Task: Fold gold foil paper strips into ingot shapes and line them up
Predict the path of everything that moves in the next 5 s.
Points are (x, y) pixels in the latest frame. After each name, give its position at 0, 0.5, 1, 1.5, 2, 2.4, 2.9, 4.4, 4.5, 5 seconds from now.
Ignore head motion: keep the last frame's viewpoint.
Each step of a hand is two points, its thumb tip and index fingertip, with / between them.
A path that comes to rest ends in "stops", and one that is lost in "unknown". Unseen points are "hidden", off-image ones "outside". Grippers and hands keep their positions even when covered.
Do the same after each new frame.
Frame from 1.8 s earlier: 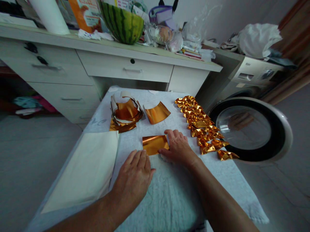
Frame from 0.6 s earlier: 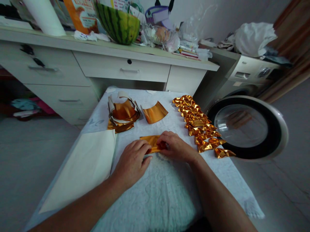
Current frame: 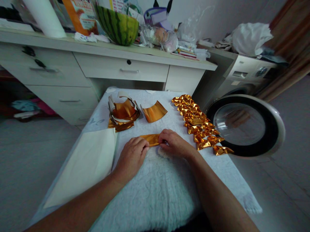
left hand: (148, 147)/(150, 149) (146, 147)/(147, 148) (146, 145)/(145, 148) (144, 145)/(143, 149) (144, 146)/(143, 149) (144, 146)/(142, 149) (143, 147)/(142, 150) (148, 153)/(154, 149) (147, 154)/(153, 150) (141, 159)/(146, 156)
right hand: (162, 144)/(160, 146) (162, 143)/(161, 146) (161, 142)/(162, 145) (161, 142)/(163, 145) (161, 142)/(163, 145) (162, 142)/(163, 144) (162, 142)/(165, 144) (161, 142)/(156, 142) (159, 143)/(155, 142) (147, 147)/(155, 142)

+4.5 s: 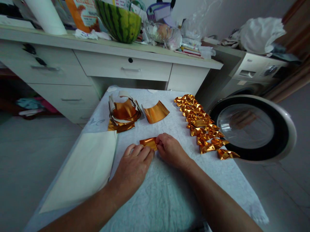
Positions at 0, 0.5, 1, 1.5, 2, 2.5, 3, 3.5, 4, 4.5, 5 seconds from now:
gold foil paper sheet with white backing: (153, 144) (152, 144) (154, 144) (153, 144) (153, 144) (153, 144) (153, 144) (153, 146) (151, 144) (149, 149) (150, 150)
left hand: (148, 157)/(154, 152) (141, 162)/(147, 158) (143, 161)/(149, 155) (141, 162)/(148, 155) (141, 162)/(148, 154) (139, 162)/(145, 156) (142, 158)/(143, 157) (143, 156)/(141, 156) (144, 148)/(143, 136) (142, 143)/(137, 132) (140, 144)/(139, 133)
right hand: (161, 145)/(156, 144) (147, 149)/(156, 144) (154, 147)/(161, 134) (166, 145)/(167, 128) (169, 136)/(168, 129) (161, 149)/(156, 149) (160, 148)/(157, 138) (162, 147)/(161, 144) (161, 146)/(158, 137) (159, 144)/(161, 141) (159, 143)/(160, 134)

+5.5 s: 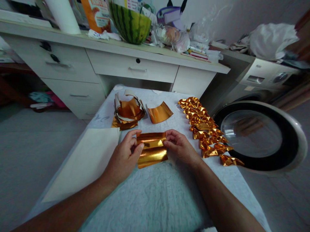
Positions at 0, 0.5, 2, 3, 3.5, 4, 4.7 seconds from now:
gold foil paper sheet with white backing: (152, 149) (154, 145) (154, 141) (155, 148) stops
left hand: (143, 145)/(143, 132) (140, 144)/(137, 133) (145, 144)/(144, 149) (144, 148)/(149, 146) (145, 154)/(155, 151) (145, 155)/(157, 150) (150, 157)/(157, 150)
right hand: (162, 142)/(164, 138) (161, 143)/(168, 141) (163, 138)/(163, 139) (165, 142)/(164, 140) (165, 144)/(164, 141) (174, 152)/(162, 148) (164, 155)/(162, 158)

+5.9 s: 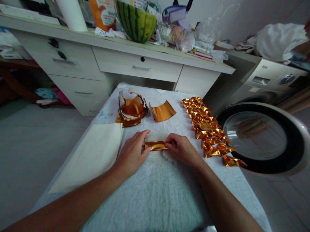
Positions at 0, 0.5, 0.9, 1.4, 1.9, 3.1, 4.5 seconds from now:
left hand: (148, 146)/(150, 133) (148, 147)/(146, 140) (148, 147)/(143, 144) (148, 147)/(146, 145) (150, 147)/(150, 147) stops

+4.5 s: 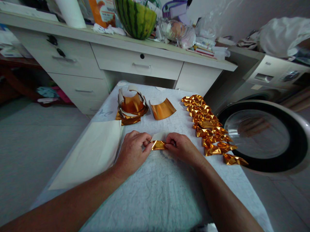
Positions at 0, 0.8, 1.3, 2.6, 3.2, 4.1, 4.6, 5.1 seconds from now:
left hand: (151, 143)/(150, 144) (151, 141)/(150, 143) (150, 141)/(150, 143) (149, 141)/(148, 144) (147, 141)/(145, 143) (145, 142)/(145, 139) (147, 144)/(152, 148) (145, 145)/(150, 146)
right hand: (168, 146)/(169, 147) (168, 145)/(169, 147) (168, 145)/(169, 147) (169, 144)/(170, 146) (167, 142)/(169, 144) (168, 140)/(169, 143) (169, 140)/(165, 142) (158, 143)/(162, 142)

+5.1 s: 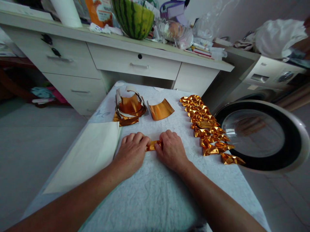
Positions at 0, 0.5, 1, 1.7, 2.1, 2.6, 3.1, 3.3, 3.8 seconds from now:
left hand: (143, 146)/(148, 146) (142, 148)/(146, 147) (141, 148)/(148, 146) (142, 148)/(150, 146) (145, 154)/(151, 151) (136, 164)/(144, 155) (145, 156)/(150, 152) (143, 157)/(149, 153) (143, 157)/(148, 155)
right hand: (157, 144)/(161, 143) (146, 147)/(160, 141) (158, 148)/(165, 141) (172, 143)/(170, 138) (160, 146)/(155, 148) (156, 147)/(156, 147) (152, 148)/(154, 139) (153, 148)/(151, 136) (168, 146)/(164, 127)

